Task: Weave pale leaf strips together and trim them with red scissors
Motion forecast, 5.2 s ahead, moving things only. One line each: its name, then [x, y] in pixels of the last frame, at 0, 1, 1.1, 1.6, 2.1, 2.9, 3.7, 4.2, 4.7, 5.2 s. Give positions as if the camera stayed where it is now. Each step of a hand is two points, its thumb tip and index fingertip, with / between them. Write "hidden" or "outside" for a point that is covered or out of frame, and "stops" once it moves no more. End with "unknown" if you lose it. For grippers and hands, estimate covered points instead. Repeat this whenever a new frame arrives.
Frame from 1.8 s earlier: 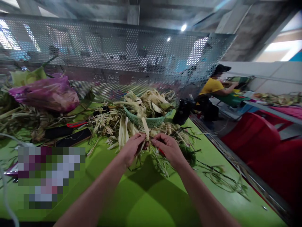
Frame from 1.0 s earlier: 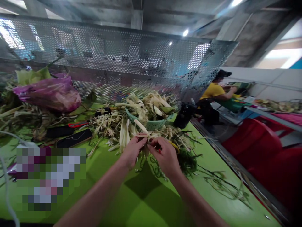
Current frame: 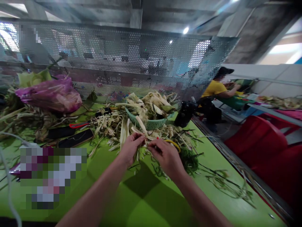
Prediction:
bunch of pale woven leaf strips: [145, 140] [150, 139] [148, 137] [147, 135] [151, 140] [152, 142] [151, 139] [150, 140] [145, 134] [144, 134]
left hand: [147, 137]/[145, 137] [149, 138]/[149, 140] [148, 137]/[149, 139] [150, 136]/[152, 139] [154, 144]/[156, 145] [156, 148]/[155, 151] [152, 140]/[152, 142] [150, 138]/[150, 139] [145, 135]/[144, 135] [144, 133]/[144, 134]

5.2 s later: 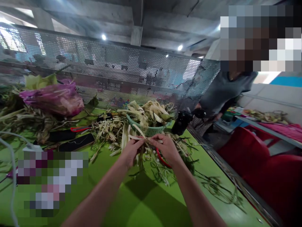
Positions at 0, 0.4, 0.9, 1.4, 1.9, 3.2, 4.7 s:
bunch of pale woven leaf strips: [145, 140] [146, 142] [146, 140] [146, 141] [148, 140] [152, 143] [145, 142]
left hand: [146, 139]/[145, 140] [147, 140]/[145, 143] [150, 142]/[147, 139] [147, 142]/[146, 142] [151, 143]/[150, 142] [152, 148]/[151, 145] [146, 139]/[143, 144]

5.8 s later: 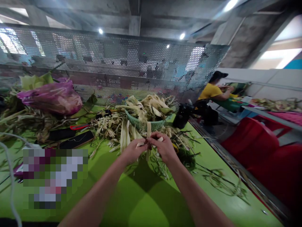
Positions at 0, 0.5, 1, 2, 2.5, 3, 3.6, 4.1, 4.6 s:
bunch of pale woven leaf strips: [148, 140] [145, 137] [143, 136] [139, 140] [142, 138] [143, 136] stops
left hand: [152, 144]/[153, 146] [145, 135]/[146, 141] [144, 134]/[144, 139] unknown
right hand: [148, 138]/[150, 139] [150, 135]/[151, 138] [149, 134]/[146, 139] [139, 147]/[137, 140] [146, 141]/[144, 140] [143, 141]/[143, 141] [144, 142]/[145, 141] stops

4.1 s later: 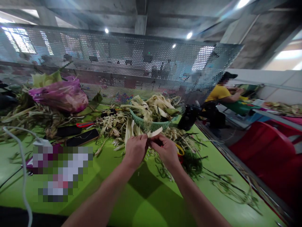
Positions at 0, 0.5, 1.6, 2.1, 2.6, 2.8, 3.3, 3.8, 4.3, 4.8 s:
bunch of pale woven leaf strips: [149, 136] [151, 136] [147, 136] [142, 134] [146, 136] [146, 137] [149, 138] [143, 136] [142, 137] [146, 137]
left hand: [147, 142]/[146, 142] [149, 141]/[148, 143] [144, 138]/[144, 141] [142, 132]/[141, 137] [146, 132]/[146, 138] [146, 131]/[143, 138] [151, 135]/[149, 140] [145, 131]/[143, 135] unknown
right hand: [150, 142]/[150, 142] [151, 141]/[152, 142] [156, 140]/[156, 141] [170, 133]/[171, 128] [148, 142]/[147, 143] [149, 141]/[146, 138] [155, 135]/[157, 140] [146, 145]/[147, 146] [146, 145]/[145, 144] [152, 141]/[149, 140]

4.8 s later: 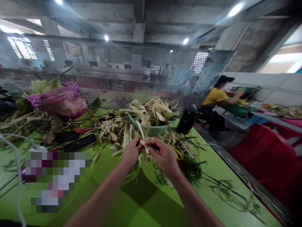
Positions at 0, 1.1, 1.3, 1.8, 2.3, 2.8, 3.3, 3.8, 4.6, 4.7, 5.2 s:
bunch of pale woven leaf strips: [143, 143] [144, 141] [146, 143] [146, 142] [141, 142] [144, 142] [150, 141] [151, 142] [148, 145] stops
left hand: [147, 144]/[145, 145] [149, 142]/[149, 143] [149, 142]/[149, 144] [150, 142]/[149, 145] [143, 137]/[141, 141] [145, 140]/[144, 144] [147, 149]/[148, 151] [149, 147]/[152, 152] [149, 147]/[149, 152] [148, 148]/[147, 153] [148, 147]/[148, 144]
right hand: [149, 147]/[146, 145] [147, 147]/[145, 148] [149, 145]/[149, 147] [151, 144]/[151, 143] [147, 148]/[144, 147] [149, 143]/[148, 142] [152, 144]/[151, 145] [152, 142]/[153, 138] [152, 144]/[152, 146] [151, 145]/[151, 146] [152, 143]/[150, 143]

